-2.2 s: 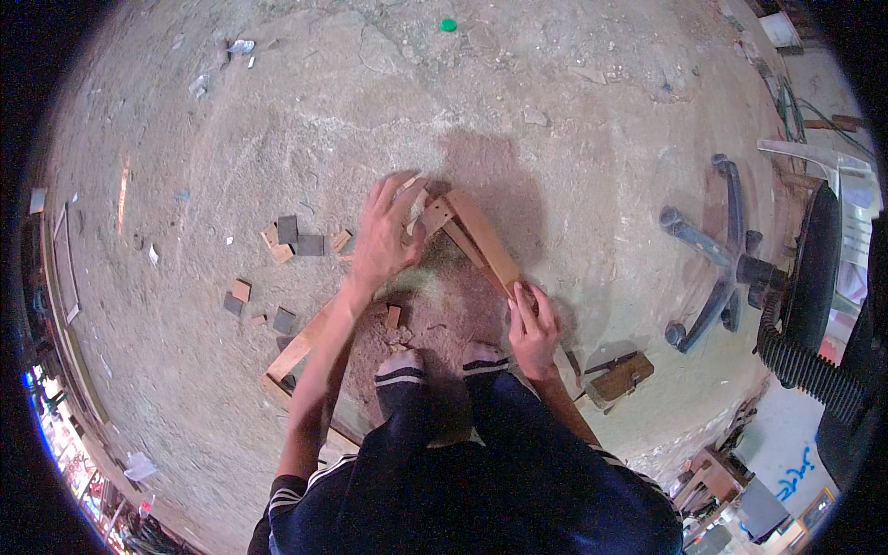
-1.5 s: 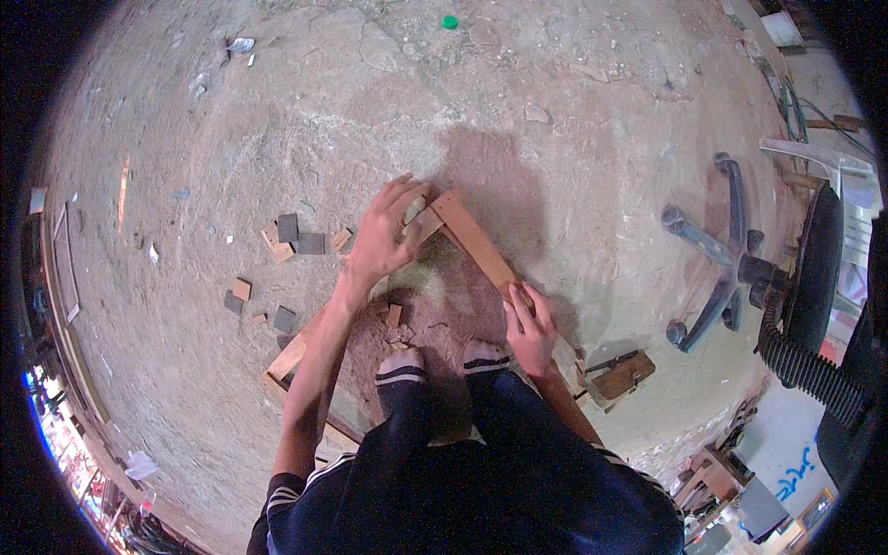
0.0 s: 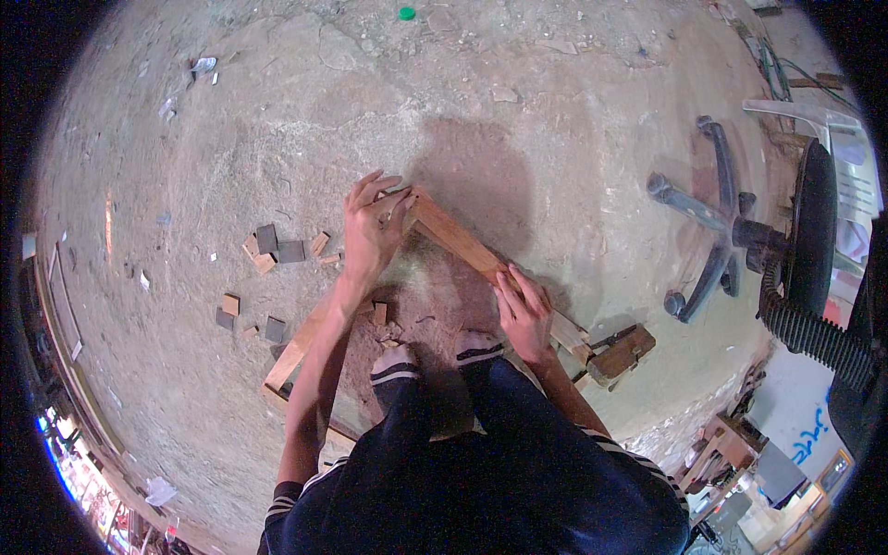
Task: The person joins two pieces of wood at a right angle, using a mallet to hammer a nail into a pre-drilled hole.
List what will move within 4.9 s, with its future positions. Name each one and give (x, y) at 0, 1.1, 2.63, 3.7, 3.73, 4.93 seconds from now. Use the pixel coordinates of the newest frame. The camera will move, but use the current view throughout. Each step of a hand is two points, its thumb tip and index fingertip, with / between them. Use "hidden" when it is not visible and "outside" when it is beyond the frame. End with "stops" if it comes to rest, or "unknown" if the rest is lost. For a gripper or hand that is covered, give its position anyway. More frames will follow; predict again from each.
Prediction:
wooden slat with two drilled holes: (493, 266) (493, 265) (471, 296) (494, 277) (494, 277) (478, 284)
left hand: (410, 203)/(409, 190) (411, 202)/(408, 187) (386, 238)/(382, 196) (411, 204)/(399, 190) (414, 205)/(403, 188) (418, 239)/(406, 222)

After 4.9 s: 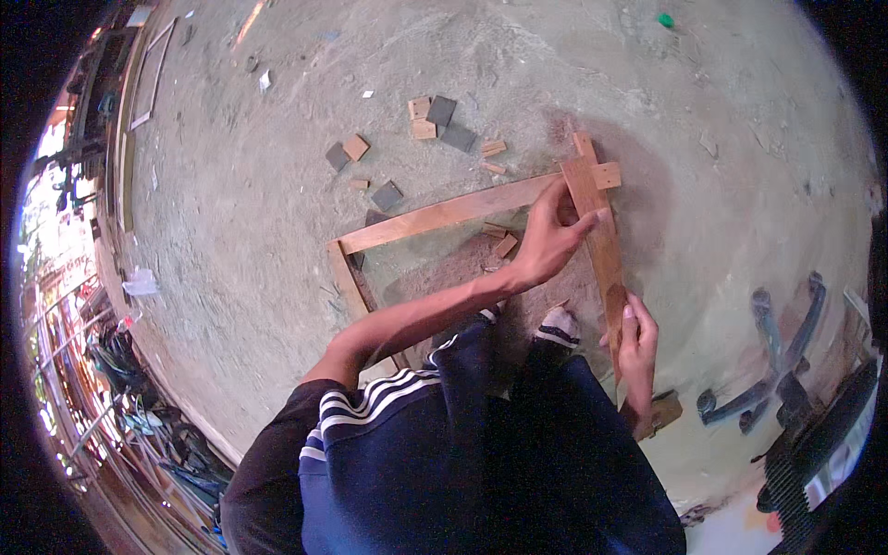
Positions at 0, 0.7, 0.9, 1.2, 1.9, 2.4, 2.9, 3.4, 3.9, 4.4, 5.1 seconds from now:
wooden slat with two drilled holes: (610, 277) (627, 265) (629, 260) (628, 263) (613, 273) (614, 271) (611, 273) (610, 271) (604, 282) (615, 294) (615, 264)
left hand: (599, 207)/(590, 185) (618, 200)/(615, 189) (588, 199)/(586, 188) (577, 180)/(582, 160) (592, 176)/(596, 161) (601, 170)/(602, 160) (593, 165)/(601, 158) (592, 166)/(603, 159) (579, 159)/(585, 150) (582, 149)/(594, 144) (600, 169)/(597, 145)
right hand: (628, 306)/(622, 289) (620, 298)/(630, 278) (621, 293)/(633, 277) (625, 295)/(637, 281) (607, 300)/(619, 285) (610, 298)/(621, 283) (607, 299)/(621, 282) (608, 297)/(621, 280) (622, 330)/(646, 315) (626, 394)/(640, 388) (621, 364)/(634, 355)

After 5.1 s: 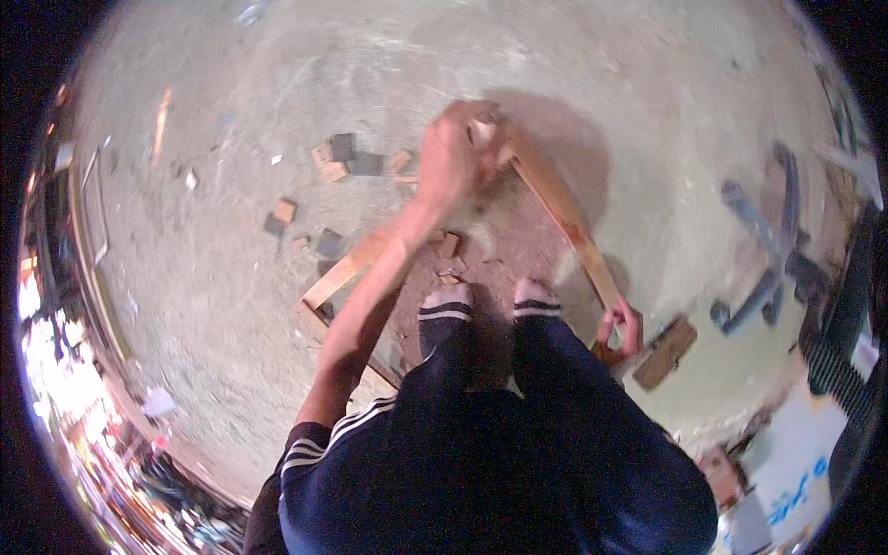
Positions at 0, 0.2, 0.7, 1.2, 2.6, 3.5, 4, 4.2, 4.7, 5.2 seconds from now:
wooden slat with two drilled holes: (570, 222) (582, 213) (568, 231) (568, 231) (568, 231) (568, 231) (568, 231) (568, 246) (554, 230) (554, 239)
small metal nail: hidden hidden hidden hidden hidden (551, 248) (531, 218) (523, 206) (503, 180) (497, 181)
left hand: (507, 139)/(496, 118) (433, 195)/(417, 170) (362, 435)/(354, 431) (333, 380)/(328, 372) (344, 298)/(343, 291) (547, 256)/(550, 238) (515, 212)/(521, 199) (515, 204)/(520, 189) (499, 188)/(498, 173) (498, 187)/(498, 167)
right hand: (612, 316)/(622, 302) (619, 301)/(631, 286) (541, 190)/(525, 159) (510, 229)/(490, 210) (563, 257)/(570, 235) (543, 260)/(541, 245) (556, 225)/(554, 214) (563, 204)/(567, 187) (532, 169)/(539, 157) (534, 176)/(537, 161)

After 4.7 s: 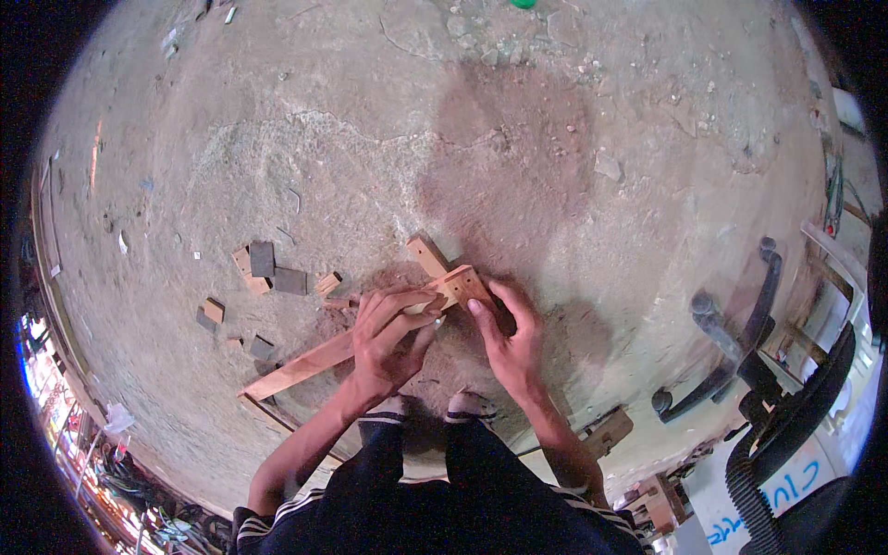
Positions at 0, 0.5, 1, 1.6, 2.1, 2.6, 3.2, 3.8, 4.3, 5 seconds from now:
small metal nail: (438, 319) (431, 322) (430, 317) (431, 317) (431, 318) (431, 317) (436, 314) (462, 305) (484, 298) (482, 290)
left hand: (434, 323)/(433, 315) (433, 323)/(433, 310) (432, 318)/(431, 308) (433, 319)/(432, 306) (431, 318)/(430, 308) (430, 318)/(431, 307) (431, 316)/(434, 307) (454, 316)/(464, 307) (466, 312)/(481, 297) (466, 307)/(474, 286)
right hand: (474, 303)/(486, 279) (476, 308)/(483, 284) (473, 310)/(480, 281) (460, 317)/(483, 278) stops

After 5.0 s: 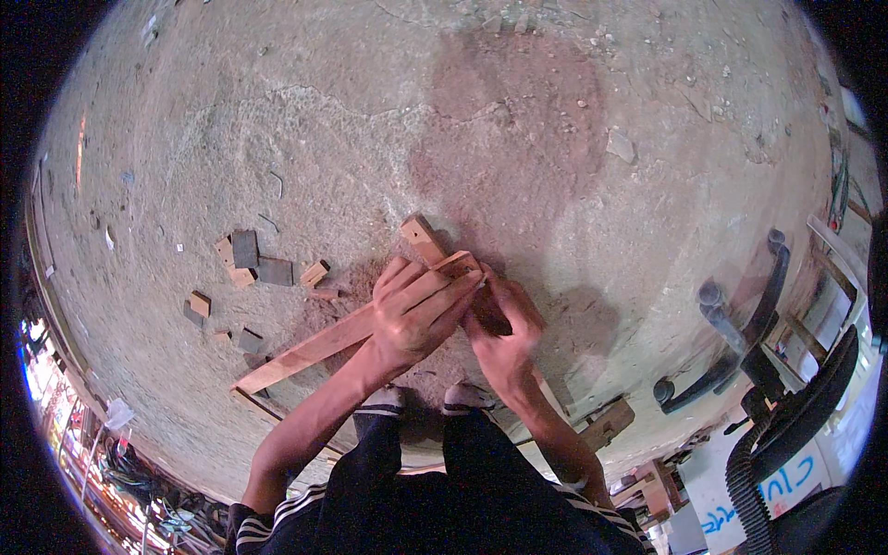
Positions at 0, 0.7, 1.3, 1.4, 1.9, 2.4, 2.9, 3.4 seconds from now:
wooden slat with two drilled holes: (494, 319) (495, 317) (503, 325) (503, 325) (478, 315) (489, 321) (516, 341) (516, 341)
small metal nail: (481, 279) (479, 275) (479, 277) (481, 278) (474, 278) (476, 276) (479, 270) (462, 236)
left hand: (464, 297)/(473, 275) (465, 287)/(472, 268) (464, 291)/(471, 274) (466, 293)/(473, 273) (454, 303)/(439, 257) (468, 298)/(473, 268) (464, 284)/(472, 267) (449, 242)/(456, 231)
right hand: (462, 306)/(482, 264) (470, 304)/(486, 265) (479, 303)/(496, 266) (480, 303)/(493, 272) (483, 284)/(485, 274) (480, 288)/(488, 273) (587, 327)/(607, 304) (603, 440)/(617, 445)

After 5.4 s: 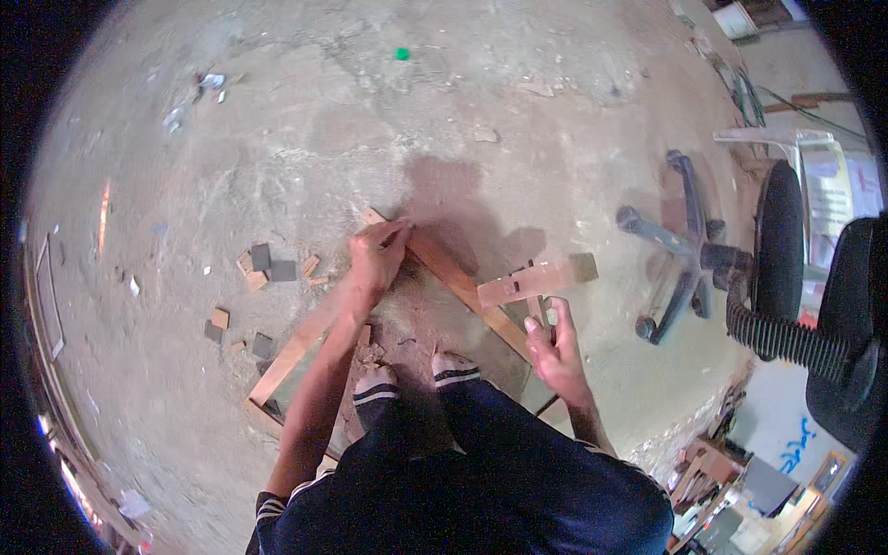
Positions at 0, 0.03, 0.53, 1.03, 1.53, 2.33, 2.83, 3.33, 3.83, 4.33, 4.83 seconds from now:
wooden mallet: (538, 280) (537, 280) (570, 232) (479, 214) (481, 202) (486, 214) (501, 218) (501, 217) (508, 218) (501, 226) (516, 226)
right hand: (528, 324)/(533, 309) (528, 321)/(533, 308) (555, 272)/(561, 264) (478, 260)/(486, 230) (473, 252)/(485, 216) (472, 263)/(485, 226) (478, 269)/(490, 237) (481, 266)/(492, 233) (483, 267)/(491, 240) (479, 274)/(488, 250) (483, 277)/(498, 249)

